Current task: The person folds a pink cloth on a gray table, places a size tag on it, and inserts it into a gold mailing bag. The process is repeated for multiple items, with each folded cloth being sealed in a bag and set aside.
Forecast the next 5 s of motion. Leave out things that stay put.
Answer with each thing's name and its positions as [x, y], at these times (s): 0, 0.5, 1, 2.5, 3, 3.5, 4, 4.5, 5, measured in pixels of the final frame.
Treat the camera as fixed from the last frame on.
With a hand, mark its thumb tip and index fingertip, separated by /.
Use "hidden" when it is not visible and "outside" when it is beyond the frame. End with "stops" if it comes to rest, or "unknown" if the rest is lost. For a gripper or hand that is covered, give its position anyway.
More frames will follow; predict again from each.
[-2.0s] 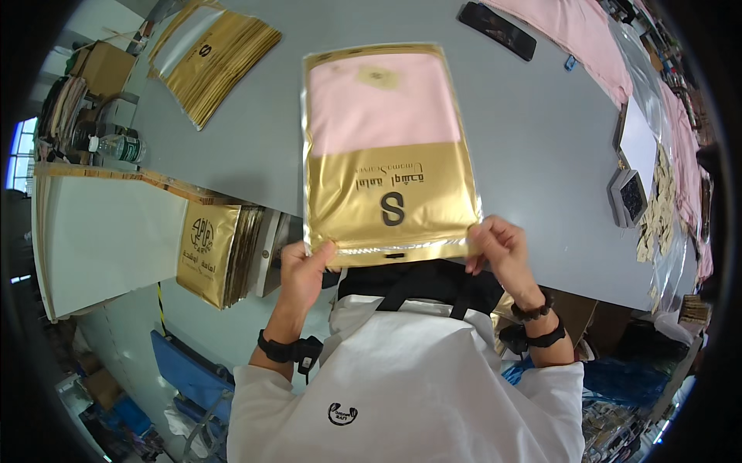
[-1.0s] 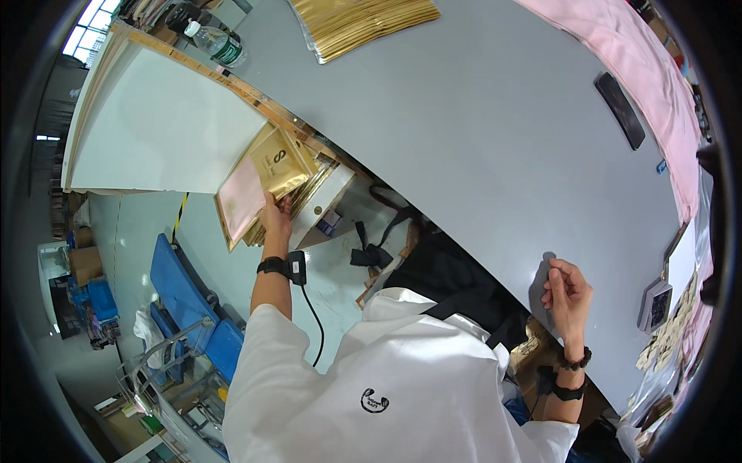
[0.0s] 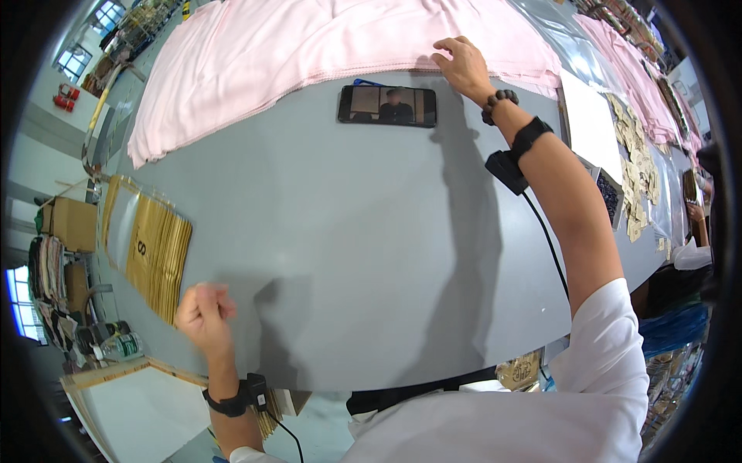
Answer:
pink cloth: [336, 41] [364, 39] [371, 34] [352, 28] [326, 106] [377, 91] [441, 315] [358, 143] [394, 308]
left hand: [198, 282]/[221, 291] [359, 109]/[357, 127] [374, 58]/[366, 56] [253, 51]/[251, 53] [156, 144]/[157, 141] [355, 164]/[366, 140] [80, 296]/[79, 273] unknown
right hand: [437, 53]/[437, 49] [440, 38]/[442, 37] [447, 30]/[446, 32] [678, 159]/[680, 148] [617, 148]/[606, 125] [418, 146]/[381, 100] unknown

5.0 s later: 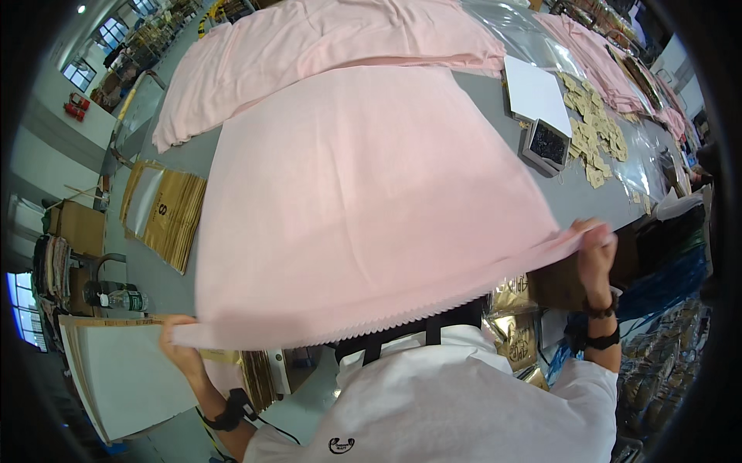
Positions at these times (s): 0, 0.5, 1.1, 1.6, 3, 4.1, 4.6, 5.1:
pink cloth: [359, 208] [356, 186] [364, 211] [371, 216] [372, 209] [372, 224] [360, 214] [371, 214]
left hand: [186, 328]/[188, 323] [212, 223]/[207, 219] [236, 195]/[226, 194] [234, 169]/[229, 175] [231, 165]/[222, 164] [254, 259]/[242, 231] [238, 267]/[225, 268] [212, 259]/[211, 262]
right hand: [592, 233]/[578, 237] [482, 169]/[483, 185] [456, 142]/[459, 136] [470, 105]/[475, 103] [464, 97]/[476, 96] [481, 198]/[484, 165] [484, 210]/[479, 183] [501, 211]/[497, 204]

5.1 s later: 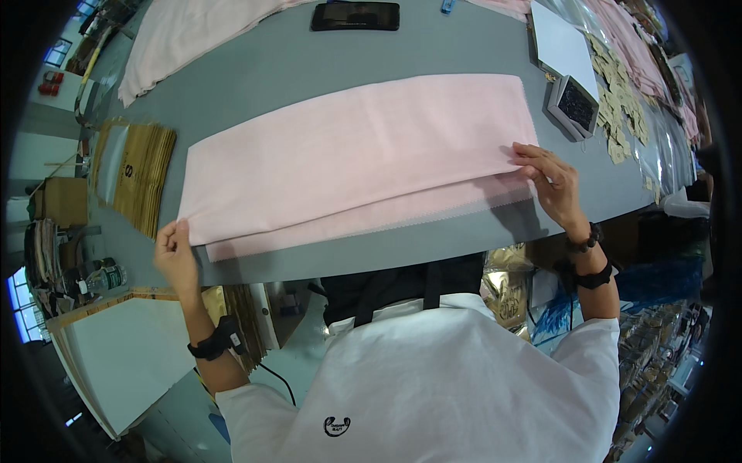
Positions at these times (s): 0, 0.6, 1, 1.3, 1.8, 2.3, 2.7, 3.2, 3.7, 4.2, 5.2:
pink cloth: [365, 162] [428, 138] [411, 137] [411, 137] [411, 137] [411, 137] [368, 163] [363, 162] [266, 192] [280, 187] [364, 158]
white backing sheet: [562, 49] [562, 49] [560, 42] [564, 43] [568, 39] [313, 177] [287, 188] [281, 180] [253, 129] hidden hidden
left hand: [182, 222]/[182, 225] [211, 245]/[195, 232] [214, 248]/[198, 235] [215, 246]/[200, 234] [211, 244]/[195, 233] [233, 206]/[247, 197] [227, 204]/[212, 191] [212, 199]/[202, 188] [221, 197]/[218, 183] [217, 194]/[200, 170] [288, 172]/[265, 142]
right hand: [521, 172]/[517, 164] [544, 88]/[545, 88] [536, 47]/[552, 49] [541, 52]/[551, 59] [568, 44]/[567, 42] [433, 211]/[424, 194] [535, 157]/[548, 152] [436, 81]/[434, 66] [317, 206]/[300, 192] [345, 150]/[334, 128] [609, 151]/[612, 157]

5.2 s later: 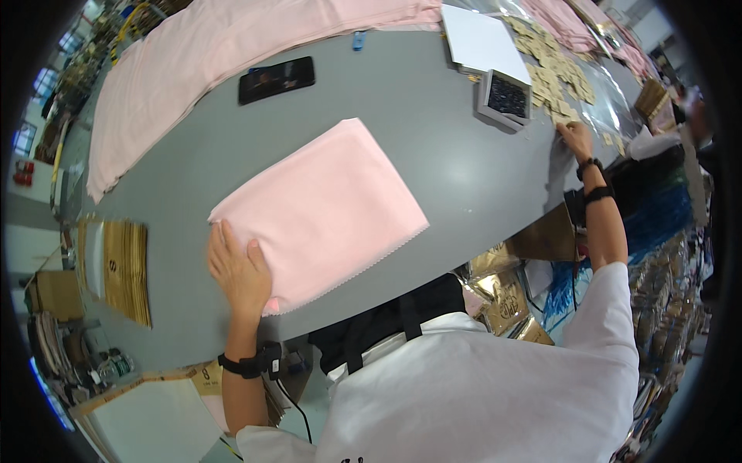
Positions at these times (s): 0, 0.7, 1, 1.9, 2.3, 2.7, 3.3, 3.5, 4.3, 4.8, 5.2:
gold size tag with string: hidden hidden [559, 114] [345, 213] stops
small safety pin: hidden hidden hidden hidden hidden hidden [343, 245] [330, 267] [349, 281] [343, 280] [322, 269]
left hand: [251, 244]/[223, 221] [271, 280]/[249, 254] [258, 279]/[237, 258] [253, 289]/[236, 276] [269, 299]/[253, 273] [277, 298]/[260, 277] [327, 277]/[319, 265] [341, 273]/[335, 269] [344, 290]/[341, 288] [336, 285]/[335, 285] [315, 278]/[314, 278]
right hand: [557, 125]/[563, 129] [560, 112]/[564, 110] [555, 118]/[563, 118] [388, 208]/[361, 197] [500, 97]/[502, 90] [501, 92]/[504, 90] [357, 242]/[354, 237] [332, 272]/[334, 267] [364, 286]/[358, 275] [357, 288]/[359, 279] [352, 244]/[348, 236]

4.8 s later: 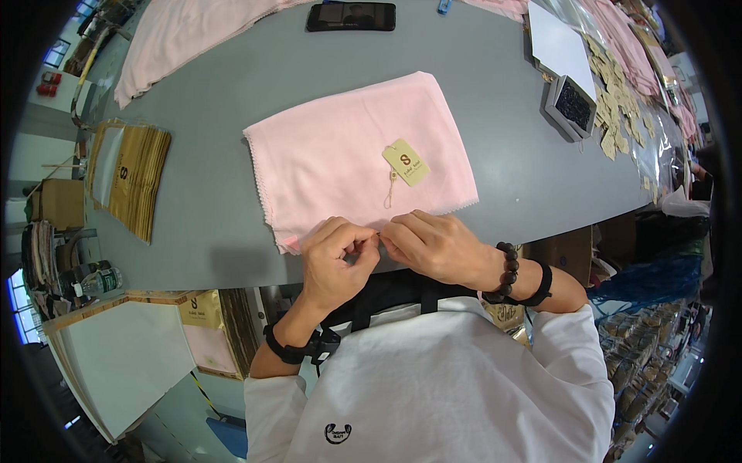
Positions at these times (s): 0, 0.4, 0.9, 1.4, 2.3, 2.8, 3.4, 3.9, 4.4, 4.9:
pink cloth: [359, 160] [359, 160] [359, 160] [359, 160] [349, 163] [348, 163] [346, 163] [342, 164] [362, 149] [405, 123]
gold size tag with string: [406, 162] [401, 159] [395, 160] [388, 162] [377, 196] [369, 198] [361, 202] [362, 201] [385, 183] [429, 156]
small safety pin: [379, 233] [359, 216] [361, 203] [353, 208] [290, 243] [279, 238] [280, 248] [273, 252] [290, 239] [329, 200]
left hand: [370, 237]/[369, 236] [349, 223]/[349, 224] [354, 213]/[354, 211] [344, 216]/[343, 216] [287, 247]/[286, 241] [287, 239]/[283, 236] [290, 246]/[295, 246] [285, 248]/[288, 248] [140, 209]/[131, 203] [141, 198]/[137, 199]
right hand: [392, 245]/[397, 236] [397, 198]/[395, 189] [378, 195]/[382, 191] [380, 194]/[380, 189] [317, 231]/[313, 228] [307, 241]/[302, 232] [308, 243]/[298, 235] [303, 246]/[293, 236] [324, 229]/[316, 223] [352, 195]/[344, 172]

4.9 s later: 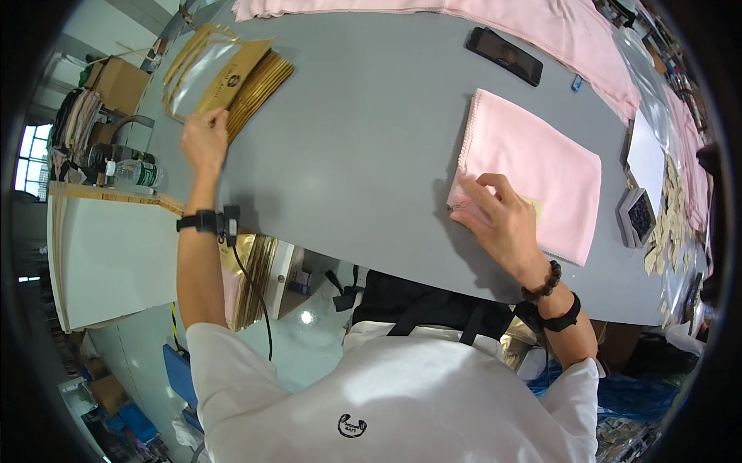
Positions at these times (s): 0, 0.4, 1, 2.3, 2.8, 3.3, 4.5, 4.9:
pink cloth: [527, 174] [534, 175] [527, 178] [487, 227] [482, 227] [478, 227] [447, 227] [448, 226]
gold size tag with string: [531, 210] [523, 209] [523, 209] [455, 233] [453, 223] [453, 256] hidden hidden
small safety pin: [452, 208] [471, 201] [471, 201] hidden hidden hidden hidden hidden
gold bag with clear window: [217, 78] [336, 113] [348, 110] [410, 108] [407, 107] [370, 176] [405, 132] [401, 136]
left hand: [227, 113]/[222, 112] [368, 184]/[365, 183] [369, 183]/[377, 164] [398, 192]/[394, 180] [396, 195]/[387, 192] [449, 122]/[446, 114] [416, 231]/[412, 226] [416, 236]/[416, 233]
right hand: [457, 212]/[461, 189] [380, 203]/[383, 172] [496, 107]/[502, 94] [443, 173]/[446, 166] [405, 183]/[409, 161] [407, 224]/[402, 205] [433, 200]/[430, 172] [419, 193]/[414, 159]

